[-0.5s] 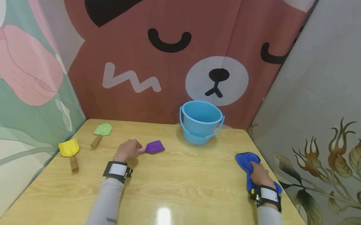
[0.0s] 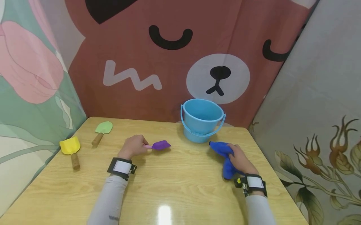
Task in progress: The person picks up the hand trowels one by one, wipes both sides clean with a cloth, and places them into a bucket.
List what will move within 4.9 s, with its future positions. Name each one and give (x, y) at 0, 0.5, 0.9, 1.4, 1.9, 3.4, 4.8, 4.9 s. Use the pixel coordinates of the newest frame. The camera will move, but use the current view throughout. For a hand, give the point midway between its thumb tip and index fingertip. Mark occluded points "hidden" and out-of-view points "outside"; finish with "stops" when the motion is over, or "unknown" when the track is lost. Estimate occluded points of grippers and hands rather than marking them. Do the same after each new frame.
purple hand trowel with pink handle: (157, 146) (165, 149) (170, 152) (169, 152) (164, 150) (161, 147) (165, 147) (165, 147)
blue cloth: (226, 157) (203, 144) (189, 135) (180, 136) (173, 144) (174, 148) (179, 145) (179, 145)
left hand: (150, 147) (157, 150) (163, 154) (167, 154) (166, 153) (163, 150) stops
right hand: (230, 150) (206, 137) (196, 129) (185, 134) (175, 150) (177, 149) (187, 146) (188, 146)

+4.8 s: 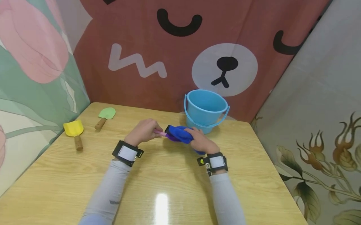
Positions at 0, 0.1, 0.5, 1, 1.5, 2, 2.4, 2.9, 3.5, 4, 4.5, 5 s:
blue cloth: (182, 134) (182, 134) (189, 130) (181, 126) (175, 130) (175, 133) (176, 133) (177, 133) (180, 133) (184, 132) (188, 128) (187, 122)
right hand: (189, 136) (191, 136) (196, 132) (189, 130) (183, 133) (181, 135) (183, 136) (187, 136) (189, 135) (193, 134) (195, 130) (190, 124)

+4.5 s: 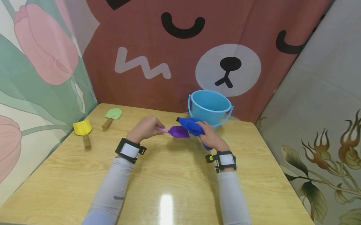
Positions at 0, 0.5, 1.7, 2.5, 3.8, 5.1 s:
purple hand trowel with pink handle: (175, 131) (177, 133) (167, 131) (168, 133) (169, 132) (176, 133)
blue cloth: (192, 127) (190, 122) (177, 128) (178, 131) (183, 130) (187, 122)
right hand: (199, 129) (194, 123) (181, 131) (185, 134) (192, 134) (195, 126)

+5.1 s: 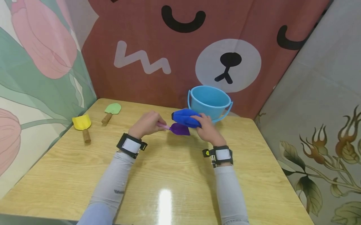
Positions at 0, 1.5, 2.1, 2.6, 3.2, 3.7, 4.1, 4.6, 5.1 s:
purple hand trowel with pink handle: (175, 129) (167, 128) (167, 127) (166, 127) (167, 126) (172, 125) (171, 125) (176, 127) (169, 127)
blue cloth: (187, 118) (178, 127) (179, 127) (180, 127) (183, 127) (188, 126) (189, 123) (186, 119) (178, 125)
right hand: (195, 122) (184, 130) (187, 131) (189, 131) (193, 131) (197, 130) (197, 127) (193, 123) (182, 127)

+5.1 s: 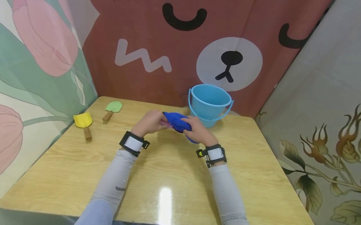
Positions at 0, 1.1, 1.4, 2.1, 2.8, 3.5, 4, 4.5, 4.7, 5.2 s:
purple hand trowel with pink handle: (170, 126) (167, 127) (167, 126) (169, 127) (160, 115) (177, 115) (182, 119) (182, 120) (181, 120) (179, 121)
blue cloth: (179, 123) (179, 128) (179, 128) (182, 126) (191, 120) (181, 130) (180, 130) (182, 131) stops
left hand: (171, 128) (171, 129) (170, 129) (168, 126) (153, 117) (168, 118) (174, 121) (173, 122) (172, 122) (170, 123)
right hand: (183, 125) (182, 129) (182, 130) (187, 129) (194, 118) (184, 119) (184, 122) (186, 121) stops

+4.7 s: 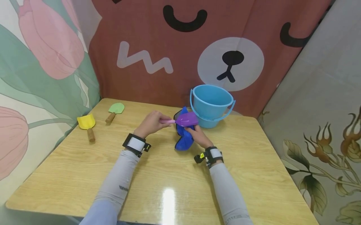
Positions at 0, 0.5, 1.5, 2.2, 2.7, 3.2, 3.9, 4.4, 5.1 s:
purple hand trowel with pink handle: (182, 121) (180, 121) (179, 119) (182, 120) (184, 122) (181, 123) (175, 122) (176, 120) (183, 124)
left hand: (174, 123) (171, 123) (170, 121) (175, 122) (176, 124) (174, 124) (166, 123) (167, 122) (176, 125)

